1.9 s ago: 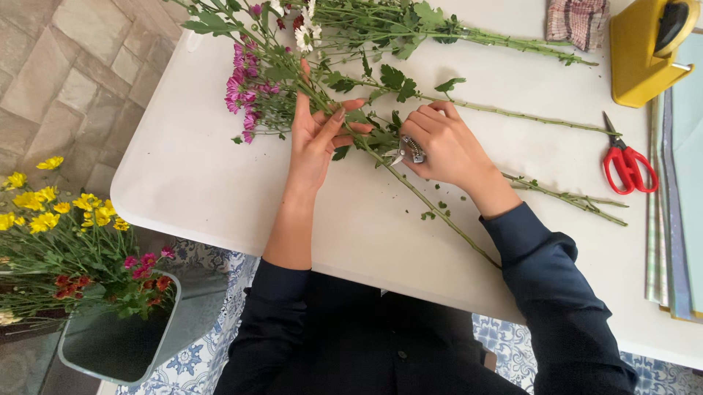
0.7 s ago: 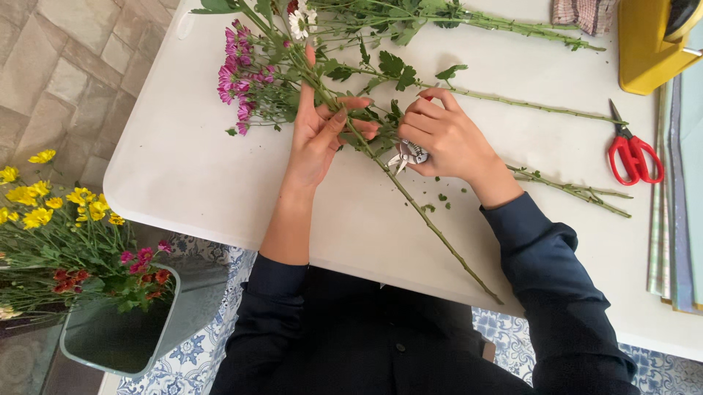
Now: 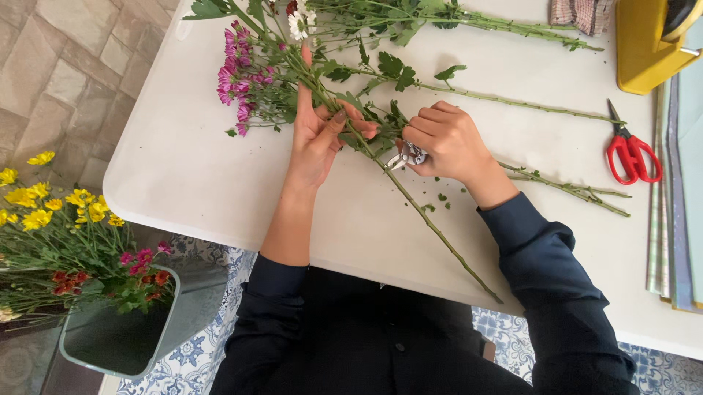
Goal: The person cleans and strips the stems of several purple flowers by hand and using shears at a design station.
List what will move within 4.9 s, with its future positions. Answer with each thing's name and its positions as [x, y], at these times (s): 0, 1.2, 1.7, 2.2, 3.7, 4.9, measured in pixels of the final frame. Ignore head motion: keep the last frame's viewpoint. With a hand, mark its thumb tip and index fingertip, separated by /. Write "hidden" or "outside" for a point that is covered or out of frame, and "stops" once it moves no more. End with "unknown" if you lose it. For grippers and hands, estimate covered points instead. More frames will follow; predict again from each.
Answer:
long purple chrysanthemum stem: [343, 121] [340, 116] [351, 119] [352, 115] [359, 119] [359, 118]
metal pruning shears: [412, 154] [411, 138] [416, 145] [419, 144] [416, 147] [424, 137]
left hand: [345, 111]/[302, 55] [339, 104]/[300, 58] [349, 107]/[312, 64] [345, 104]/[312, 65] [345, 109]/[325, 64] [347, 103]/[330, 64]
right hand: [402, 136]/[416, 141] [411, 119]/[413, 121] [417, 126]/[424, 129] [415, 128]/[430, 132] [409, 138]/[413, 132] [417, 123]/[427, 124]

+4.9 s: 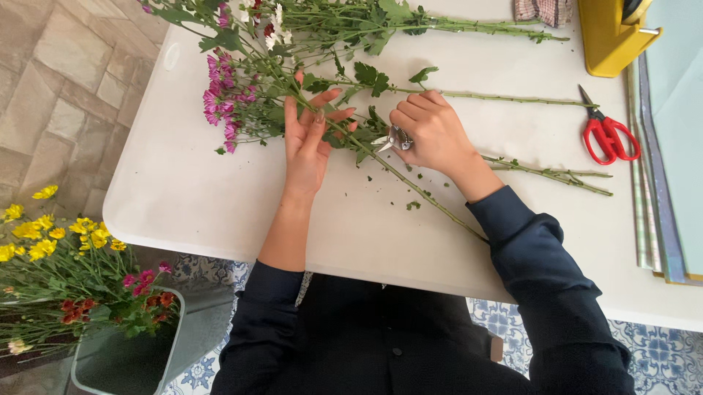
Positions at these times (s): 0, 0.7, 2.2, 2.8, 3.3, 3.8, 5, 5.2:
long purple chrysanthemum stem: [334, 126] [327, 129] [323, 126] [323, 126] [318, 125] [311, 125] [315, 126] [316, 123]
metal pruning shears: [399, 138] [393, 145] [391, 140] [427, 142] [412, 161] [384, 156] [417, 181] [424, 181]
left hand: [320, 113]/[301, 79] [322, 115]/[308, 98] [326, 116]/[305, 92] [305, 108]/[293, 82] [294, 108]/[278, 78] [291, 110]/[279, 87] [289, 108]/[270, 82] [299, 107]/[280, 81]
right hand: [391, 126]/[400, 126] [391, 128]/[397, 129] [385, 134]/[397, 140] [415, 148]/[421, 135] [408, 149]/[412, 149] [385, 138]/[388, 141] [401, 185]/[404, 185] [415, 187]/[413, 186]

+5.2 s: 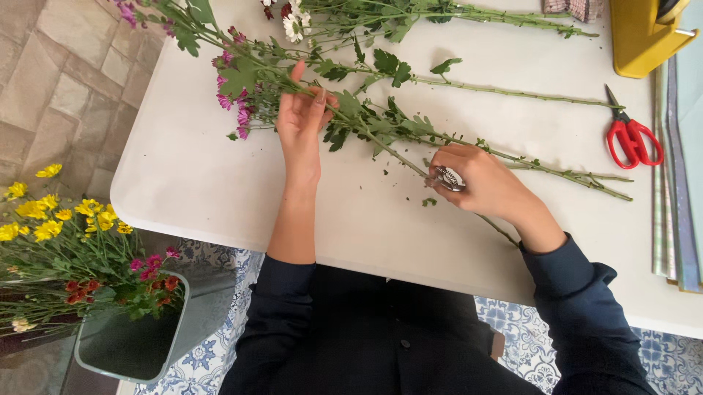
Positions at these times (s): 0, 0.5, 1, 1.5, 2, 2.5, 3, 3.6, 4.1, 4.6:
metal pruning shears: [447, 178] [424, 139] [409, 134] [408, 129] [406, 127] [423, 123] [410, 136] [421, 130] [412, 127] [412, 127]
left hand: [322, 95]/[303, 66] [330, 101]/[311, 67] [336, 106]/[315, 69] [339, 102]/[318, 64] [339, 100]/[318, 65] [337, 101]/[315, 65] [335, 102]/[312, 64] [336, 103]/[315, 65] [341, 106]/[322, 65] [336, 102]/[324, 70]
right hand: [437, 184]/[435, 183] [405, 143]/[404, 138] [389, 138]/[385, 138] [391, 134]/[387, 131] [390, 132]/[390, 127] [409, 133]/[411, 123] [403, 147]/[405, 132] [410, 137]/[412, 126] [395, 129]/[393, 124] [400, 131]/[404, 134]

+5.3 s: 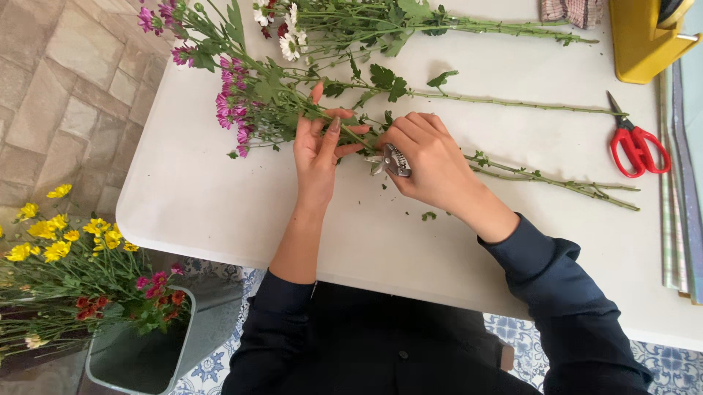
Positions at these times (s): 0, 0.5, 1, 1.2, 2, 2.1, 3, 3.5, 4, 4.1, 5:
metal pruning shears: [394, 160] [409, 140] [425, 129] [429, 134] [405, 142] [402, 145] [400, 150] [398, 150] [413, 151] [407, 158] [415, 149]
left hand: [334, 122]/[319, 90] [336, 123]/[321, 89] [336, 121]/[320, 87] [335, 120]/[317, 89] [339, 122]/[319, 92] [339, 121]/[319, 92] [340, 121]/[318, 92] [341, 121]/[319, 92] [334, 119]/[313, 93] [332, 118]/[311, 92] [297, 115]/[310, 95]
right hand: [391, 156]/[385, 150] [393, 142]/[389, 135] [405, 131]/[403, 124] [419, 139]/[417, 122] [406, 138]/[408, 132] [403, 140]/[405, 136] [404, 146]/[408, 145] [404, 145]/[411, 148] [400, 161]/[402, 156] [394, 168]/[395, 161] [412, 154]/[412, 147]

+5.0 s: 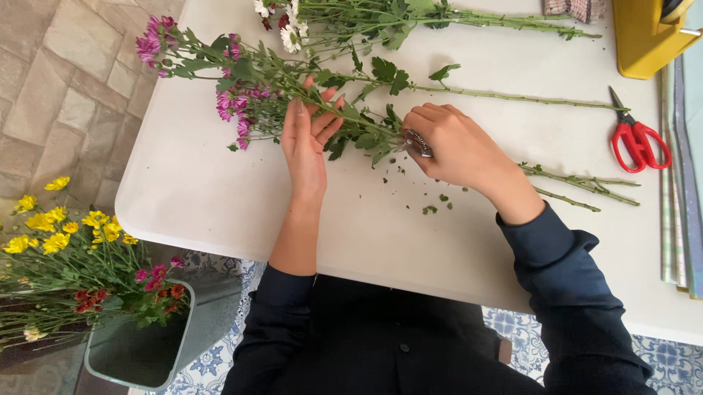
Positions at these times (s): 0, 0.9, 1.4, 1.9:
metal pruning shears: [416, 143] [437, 141] [436, 141] [424, 138]
left hand: [298, 107]/[312, 87] [313, 108]/[296, 89] [313, 110]/[294, 106] [316, 108]/[300, 108]
right hand: [413, 148]/[413, 141] [423, 153]/[429, 139] [434, 140]/[440, 134] [431, 130]/[434, 132]

